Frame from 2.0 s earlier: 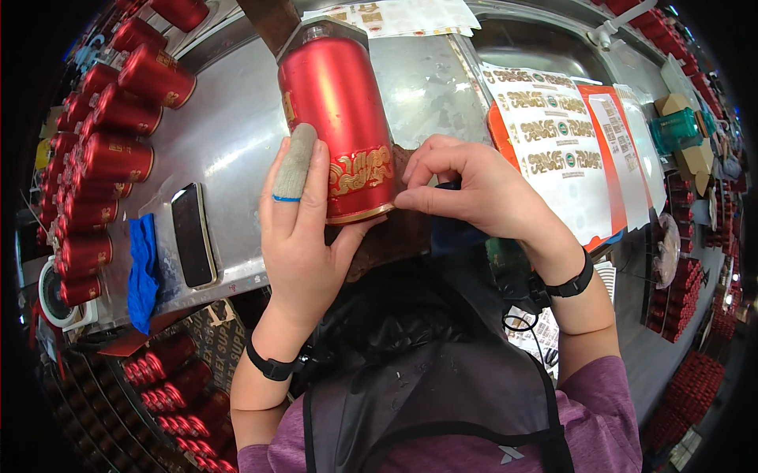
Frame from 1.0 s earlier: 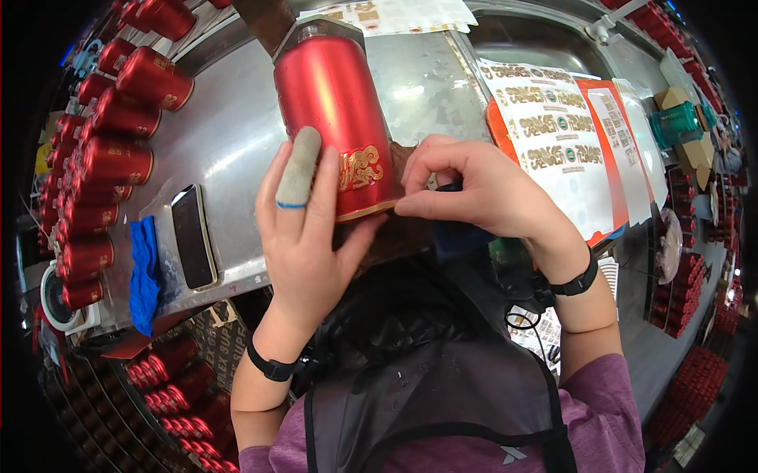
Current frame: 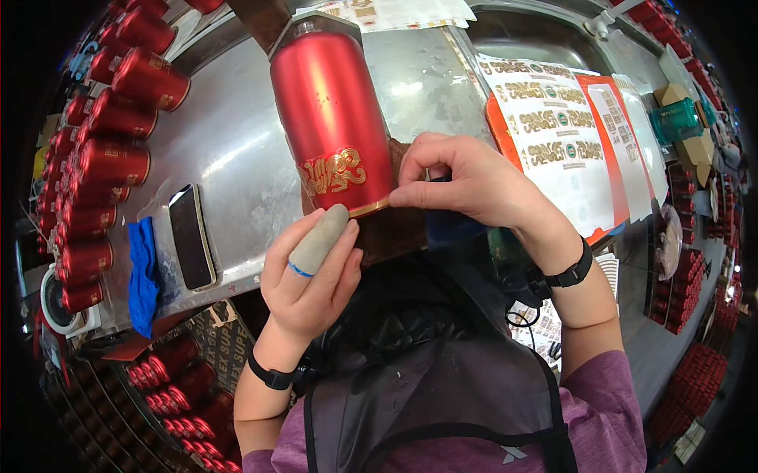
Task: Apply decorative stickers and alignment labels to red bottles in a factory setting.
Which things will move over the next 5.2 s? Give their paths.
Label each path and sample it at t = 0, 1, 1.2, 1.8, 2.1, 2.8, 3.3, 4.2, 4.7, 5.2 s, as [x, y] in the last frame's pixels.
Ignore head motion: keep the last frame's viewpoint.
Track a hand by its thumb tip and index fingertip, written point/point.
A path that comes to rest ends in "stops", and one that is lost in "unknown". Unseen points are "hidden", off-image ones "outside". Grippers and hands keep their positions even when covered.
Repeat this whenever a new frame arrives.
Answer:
thin gold decal strip: [367, 208] [364, 210] [363, 209] [363, 209] [352, 211] [362, 204] [369, 199] [365, 198] stops
left hand: [349, 250]/[355, 228] [354, 207]/[305, 143] [354, 206]/[300, 145] [346, 246]/[333, 211] [353, 240]/[375, 222] [383, 250]/[401, 223] [280, 270]/[246, 246] [184, 301]/[153, 293] [149, 321]/[121, 313] [147, 321]/[121, 314]
right hand: [397, 202]/[410, 193] [408, 200]/[420, 195] [406, 199]/[418, 196] [393, 200]/[411, 195] [396, 201]/[412, 197] [414, 191]/[428, 187] [425, 178]/[437, 176] [434, 172]/[437, 169] [437, 167]/[439, 163] [433, 165]/[437, 161]

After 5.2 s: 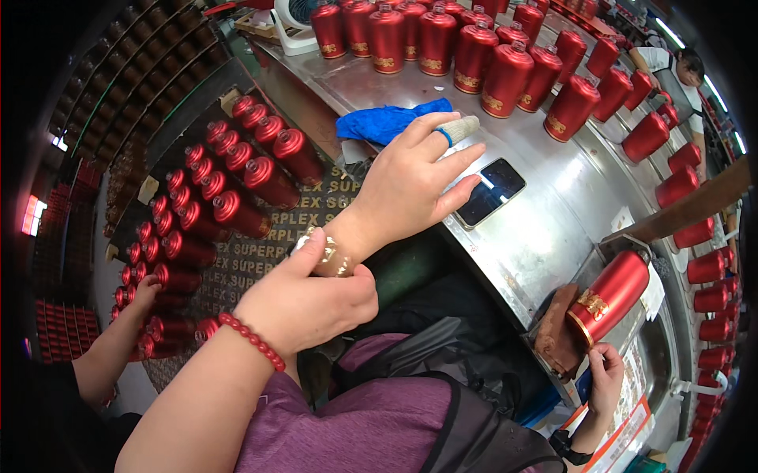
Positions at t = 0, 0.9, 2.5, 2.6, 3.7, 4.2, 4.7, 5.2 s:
small blue squeegee: hidden [610, 379] [634, 367] [633, 367] [568, 451] [567, 451] [595, 455] [595, 362]
thin gold decal strip: [580, 328] [578, 332] [578, 332] [578, 332] [578, 332] [579, 336] [582, 341] [565, 331]
left hand: [467, 179]/[478, 150] [467, 191]/[471, 154] [436, 233]/[450, 214] [437, 234]/[451, 215] [542, 327]/[565, 326] [550, 330]/[571, 333] [553, 334]/[576, 344] [564, 327]/[611, 310]
right hand: [590, 351]/[591, 352] [627, 353]/[642, 334] [633, 355]/[636, 354] [635, 356]/[638, 355] [581, 431]/[593, 428] [584, 430]/[595, 431] [617, 430]/[622, 430] [580, 350]/[588, 338]

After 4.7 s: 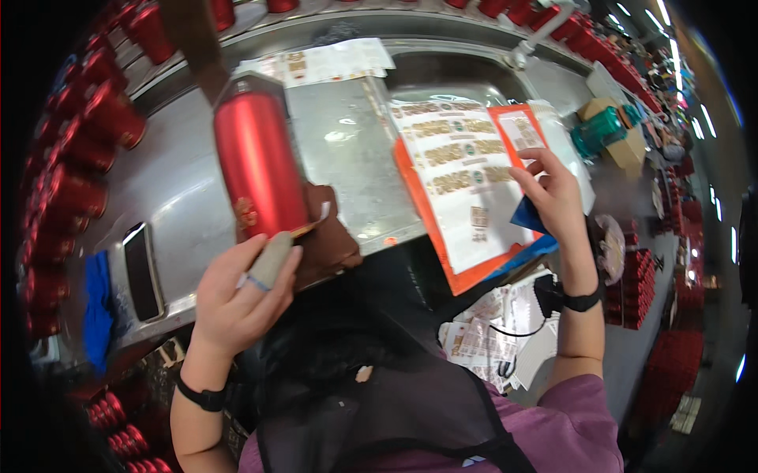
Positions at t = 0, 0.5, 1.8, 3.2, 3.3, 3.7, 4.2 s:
small blue squeegee: [527, 215] [361, 201] hidden hidden hidden hidden hidden
thin gold decal strip: [301, 231] [292, 238] [282, 243] [291, 239] [291, 239] [292, 237] [285, 242]
left hand: [274, 274]/[292, 250] [280, 246]/[264, 181] [282, 248]/[226, 189] [269, 239]/[225, 195] unknown
right hand: [509, 174]/[516, 163] [324, 226]/[322, 202] [313, 235]/[321, 229] stops

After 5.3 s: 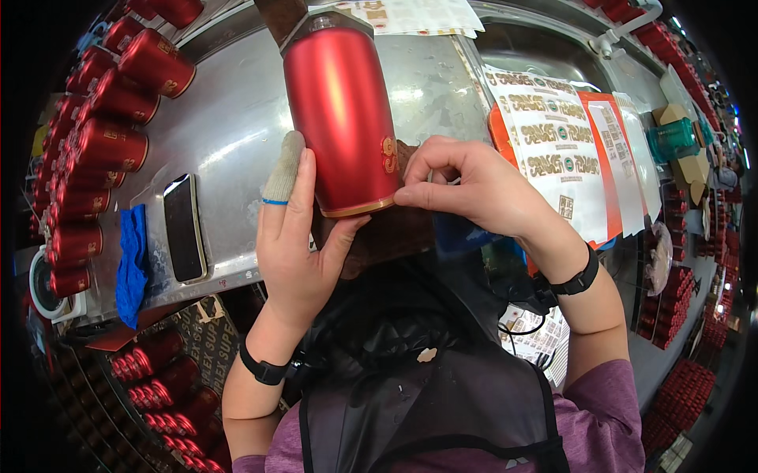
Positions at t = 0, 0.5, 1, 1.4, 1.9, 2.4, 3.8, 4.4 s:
red bottle with gold decals: [341, 119] [341, 115] [346, 118] [342, 118] [341, 117] [341, 119] [372, 103] [264, 198]
left hand: [359, 217]/[313, 150] [370, 241]/[391, 216] [363, 213]/[309, 142] [352, 201]/[296, 138] [358, 204]/[293, 138] [377, 210]/[295, 138] [408, 202]/[324, 149] outside
right hand: [405, 200]/[416, 198] [401, 197]/[413, 195] [417, 192]/[421, 188] [405, 186]/[396, 157] [399, 190]/[391, 157] [399, 192]/[394, 158] [434, 168]/[423, 133] [414, 140]/[404, 124]

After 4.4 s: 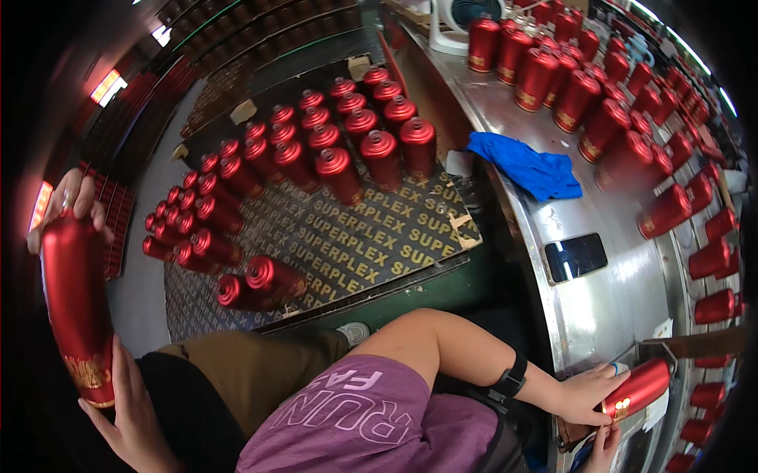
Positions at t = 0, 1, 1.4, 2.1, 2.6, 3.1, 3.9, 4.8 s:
red bottle with gold decals: [635, 390] outside [644, 420] [632, 428] [631, 422] [627, 417] hidden hidden
red bottle with gold decals: [78, 307] [78, 307] [78, 307] [78, 307] [78, 307] [78, 307] [78, 307] [109, 328]
left hand: [84, 393]/[108, 344] [110, 388]/[128, 330] [209, 405]/[171, 377] [180, 391]/[159, 389] [191, 394]/[160, 354] [201, 409]/[173, 348] [197, 396]/[179, 381] [208, 373]/[186, 366]
right hand: [609, 421]/[613, 411] [604, 392]/[607, 383] [603, 393]/[606, 384] [606, 396]/[609, 388] [608, 399]/[611, 392] [612, 416]/[615, 408] outside [230, 346]/[205, 231]

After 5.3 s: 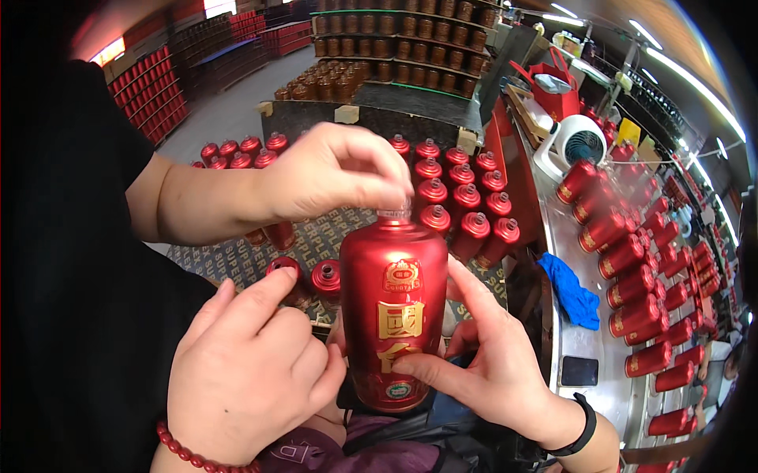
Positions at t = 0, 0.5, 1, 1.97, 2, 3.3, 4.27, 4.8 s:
red bottle with gold decals: [393, 313] [434, 341] [437, 350] [476, 356] [475, 356] [486, 396] [499, 404] [513, 411]
left hand: [304, 341]/[302, 307] [284, 304]/[289, 283] [285, 324]/[281, 321] [303, 339]/[331, 278] [285, 334]/[314, 270] [250, 320]/[251, 263] [244, 325]/[249, 237] [389, 377]/[453, 282]
right hand: [400, 370]/[446, 250] [430, 397]/[478, 280] [431, 401]/[485, 293] [443, 402]/[489, 290] [443, 401]/[484, 294] [452, 443]/[482, 384] [454, 446]/[493, 379] [461, 446]/[516, 371]

